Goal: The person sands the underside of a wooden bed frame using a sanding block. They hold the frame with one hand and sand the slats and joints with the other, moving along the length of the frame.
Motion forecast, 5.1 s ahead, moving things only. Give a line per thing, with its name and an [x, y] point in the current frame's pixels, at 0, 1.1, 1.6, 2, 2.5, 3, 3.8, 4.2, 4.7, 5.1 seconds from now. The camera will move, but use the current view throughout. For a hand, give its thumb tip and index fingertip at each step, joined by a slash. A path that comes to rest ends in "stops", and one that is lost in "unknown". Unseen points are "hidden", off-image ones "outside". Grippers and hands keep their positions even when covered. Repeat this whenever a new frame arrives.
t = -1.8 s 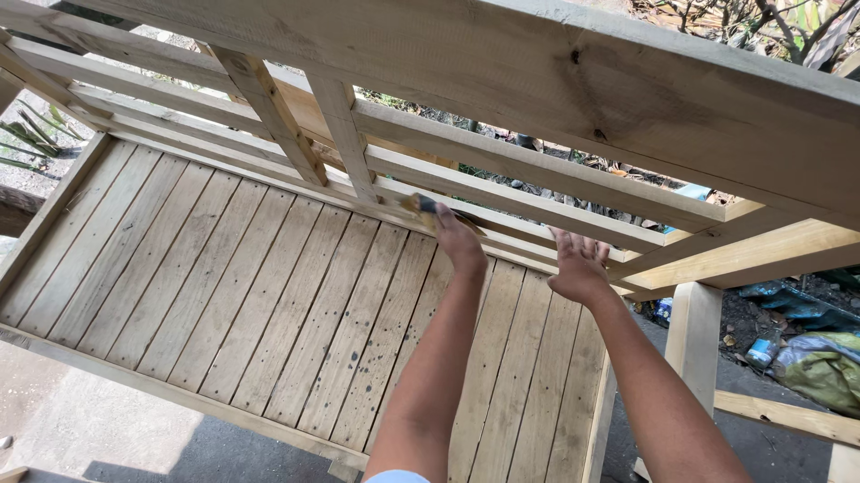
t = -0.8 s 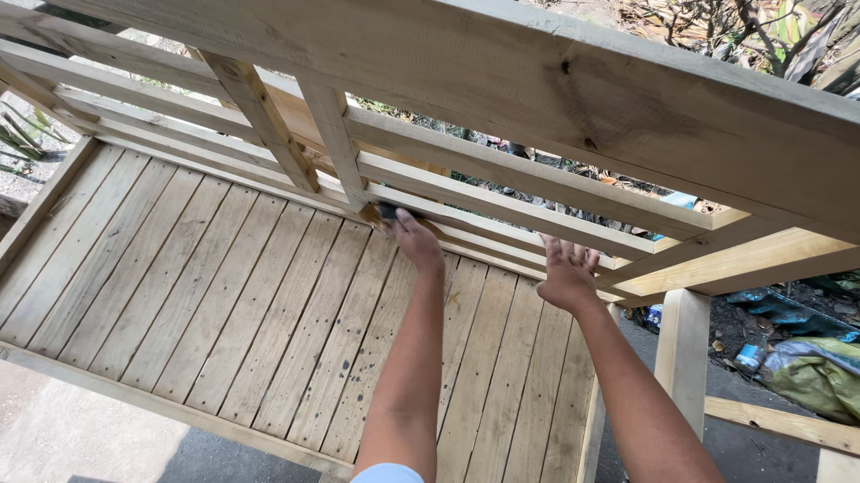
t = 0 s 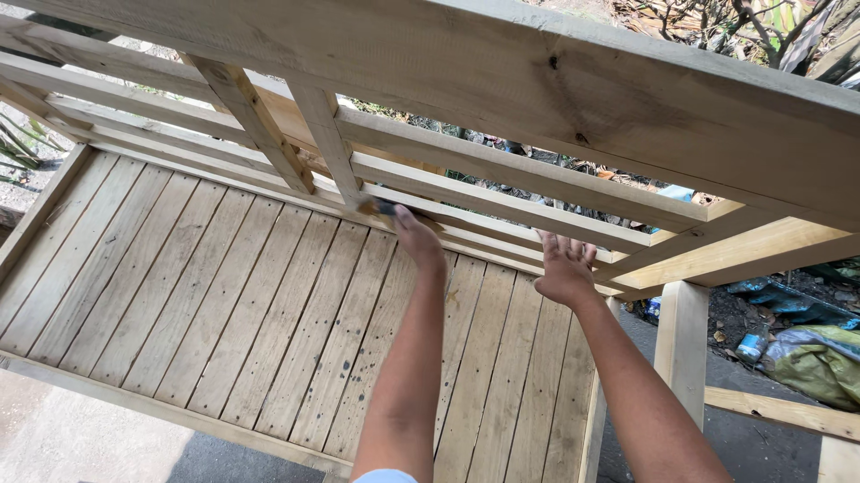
folded sandpaper sheet: [384, 207] [382, 207] [363, 235] [525, 250] [414, 225] [429, 235] [566, 271] [568, 269] [525, 254] [556, 261]
left hand: [401, 208]/[403, 204] [390, 204]/[400, 197] [413, 259]/[396, 233] [516, 265]/[542, 259] [415, 234]/[443, 237] [412, 239]/[435, 231] [532, 280]/[559, 267] [537, 280]/[565, 270] [508, 272]/[536, 266] [536, 280]/[566, 272]
right hand: [543, 282]/[544, 228] [567, 283]/[559, 236] [628, 268]/[631, 258] [633, 245]/[641, 242] [622, 252]/[619, 245] [618, 249]/[623, 243] [616, 254]/[612, 247] [610, 256]/[608, 245] [601, 256]/[602, 246] [610, 256]/[606, 244]

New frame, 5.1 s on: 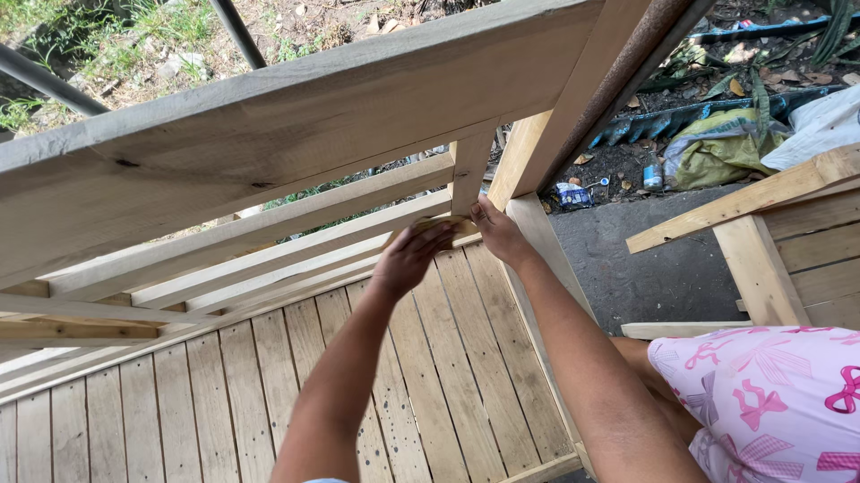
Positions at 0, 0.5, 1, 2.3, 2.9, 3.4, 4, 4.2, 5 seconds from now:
folded sandpaper sheet: [441, 228] [363, 253] [430, 228] [358, 253] [405, 239] [414, 233] [373, 250] [425, 234] [219, 309]
left hand: [436, 254]/[454, 231] [379, 270]/[404, 252] [444, 249]/[461, 222] [396, 262]/[418, 243] [412, 257]/[431, 238] [419, 256]/[438, 235] [402, 257]/[421, 239] [428, 250]/[447, 229] [258, 299]/[279, 278]
right hand: [468, 201]/[467, 188] [473, 199]/[471, 187] [481, 192]/[479, 182] [478, 193]/[487, 176] [474, 191]/[482, 178] [471, 198]/[466, 185] [468, 196]/[465, 179] [471, 197]/[474, 184] [480, 192]/[484, 176]

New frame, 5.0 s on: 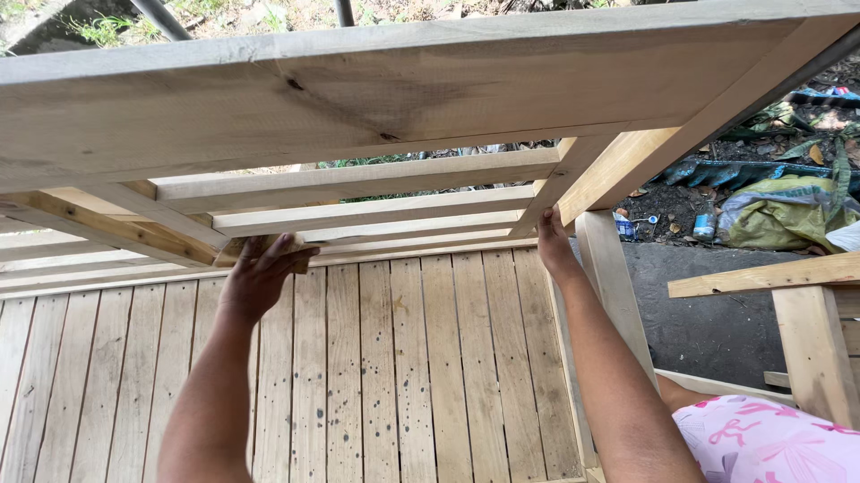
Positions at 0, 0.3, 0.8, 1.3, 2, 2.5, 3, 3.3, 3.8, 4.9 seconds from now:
folded sandpaper sheet: [266, 254] [403, 234] [301, 269] [362, 275] [295, 279] [355, 276] [339, 278] [369, 273] [395, 271] [376, 264]
left hand: [302, 253]/[327, 238] [424, 250]/[452, 240] [318, 294]/[329, 271] [407, 250]/[405, 243] [348, 257]/[337, 244] [375, 264]/[361, 240] [362, 273]/[353, 238] [378, 269]/[378, 237] [418, 263]/[420, 232] [403, 258]/[421, 233]
right hand: [542, 200]/[545, 186] [552, 193]/[559, 188] [554, 201]/[570, 191] [483, 272]/[492, 225] [489, 259]/[502, 231] [490, 256]/[503, 227] [495, 255]/[502, 223] [495, 260]/[499, 224] [489, 266]/[483, 222] [522, 260]/[521, 203]

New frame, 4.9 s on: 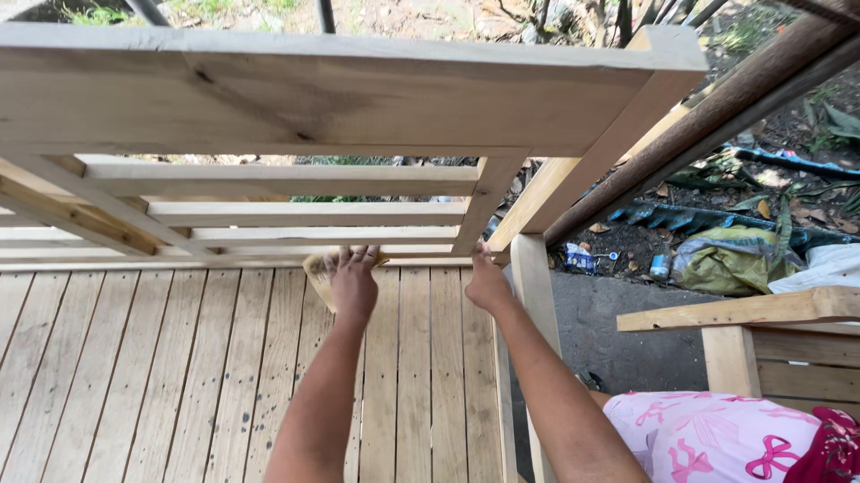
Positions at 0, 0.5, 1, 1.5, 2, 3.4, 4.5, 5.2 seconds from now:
folded sandpaper sheet: [332, 272] [318, 275] [343, 277] [361, 268] [264, 275] [440, 273] [443, 268] [431, 264]
left hand: [359, 269]/[380, 246] [342, 271]/[356, 241] [362, 289]/[388, 258] [363, 253]/[373, 250] [263, 261]/[285, 248] [438, 263]/[444, 242] [429, 259]/[449, 239] [419, 253]/[432, 239]
right hand: [471, 279]/[475, 225] [466, 276]/[474, 221] [477, 276]/[479, 227] [484, 278]/[482, 236] [483, 281]/[485, 242] [459, 254]/[463, 239] [498, 304]/[510, 257] [497, 300]/[511, 254]

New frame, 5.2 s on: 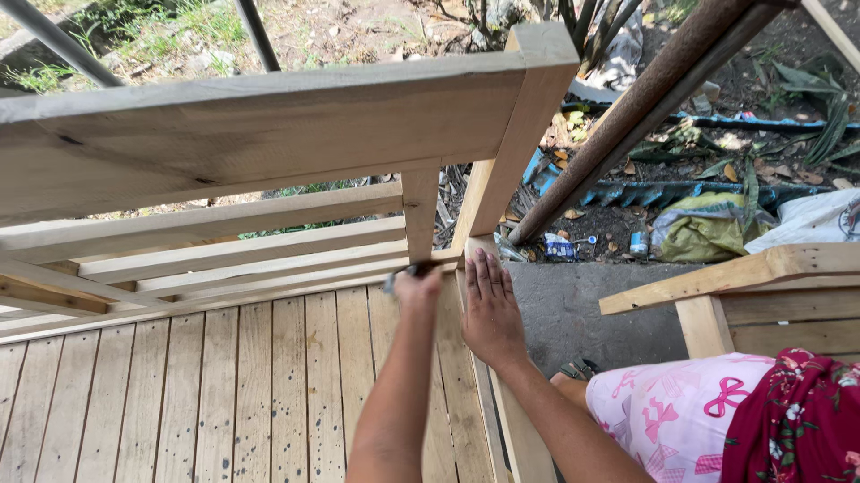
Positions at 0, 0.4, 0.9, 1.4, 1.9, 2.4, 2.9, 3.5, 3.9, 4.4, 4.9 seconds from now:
folded sandpaper sheet: [406, 275] [357, 287] [317, 293] [269, 298] [374, 279] [300, 291] [139, 323] [214, 313] [305, 298] [264, 307] [131, 328]
left hand: [392, 267]/[403, 250] [339, 278]/[347, 256] [297, 283]/[307, 260] [246, 294]/[265, 262] [361, 270]/[377, 246] [274, 290]/[292, 262] [120, 313]/[128, 284] [194, 307]/[206, 278] [291, 295]/[311, 271] [252, 295]/[268, 270] [110, 308]/[126, 284]
right hand: [469, 303]/[475, 256] [471, 305]/[477, 258] [495, 303]/[493, 255] [499, 292]/[494, 247] [499, 289]/[494, 245] [516, 286]/[518, 240] [340, 303]/[341, 257] [347, 315]/[336, 266] [357, 303]/[332, 271] [362, 301]/[329, 269] [329, 309]/[306, 271]

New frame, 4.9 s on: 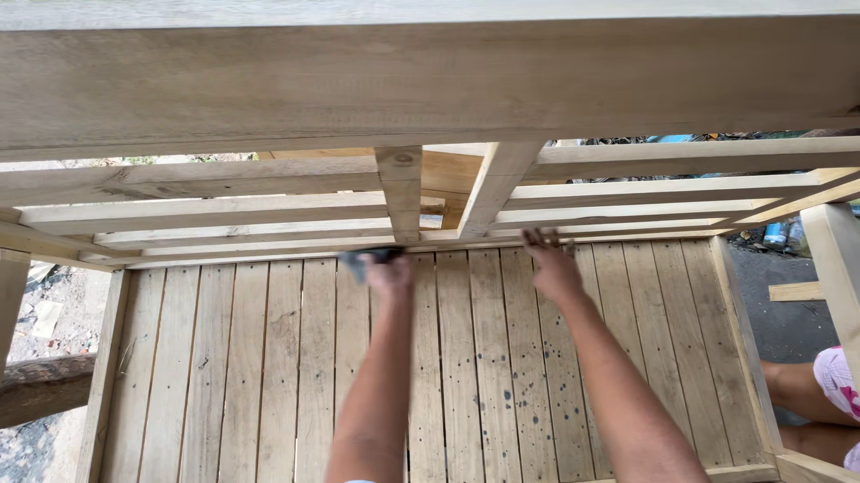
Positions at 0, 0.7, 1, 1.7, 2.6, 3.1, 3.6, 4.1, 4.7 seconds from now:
folded sandpaper sheet: [367, 259] [382, 259] [257, 261] [337, 262] [207, 270] [177, 269] [203, 270] [218, 271] [280, 267]
left hand: [347, 237]/[367, 215] [345, 248]/[356, 224] [236, 254]/[252, 234] [313, 257]/[328, 232] [198, 259]/[217, 232] [160, 258]/[180, 230] [179, 264]/[191, 234] [190, 268]/[203, 241] [249, 249]/[260, 226]
right hand: [542, 264]/[518, 224] [505, 262]/[508, 223] [514, 263]/[516, 224] [446, 260]/[439, 231] [445, 267]/[451, 227] [378, 267]/[366, 230] [376, 259]/[375, 230] [376, 273]/[365, 237] [371, 262]/[350, 237]

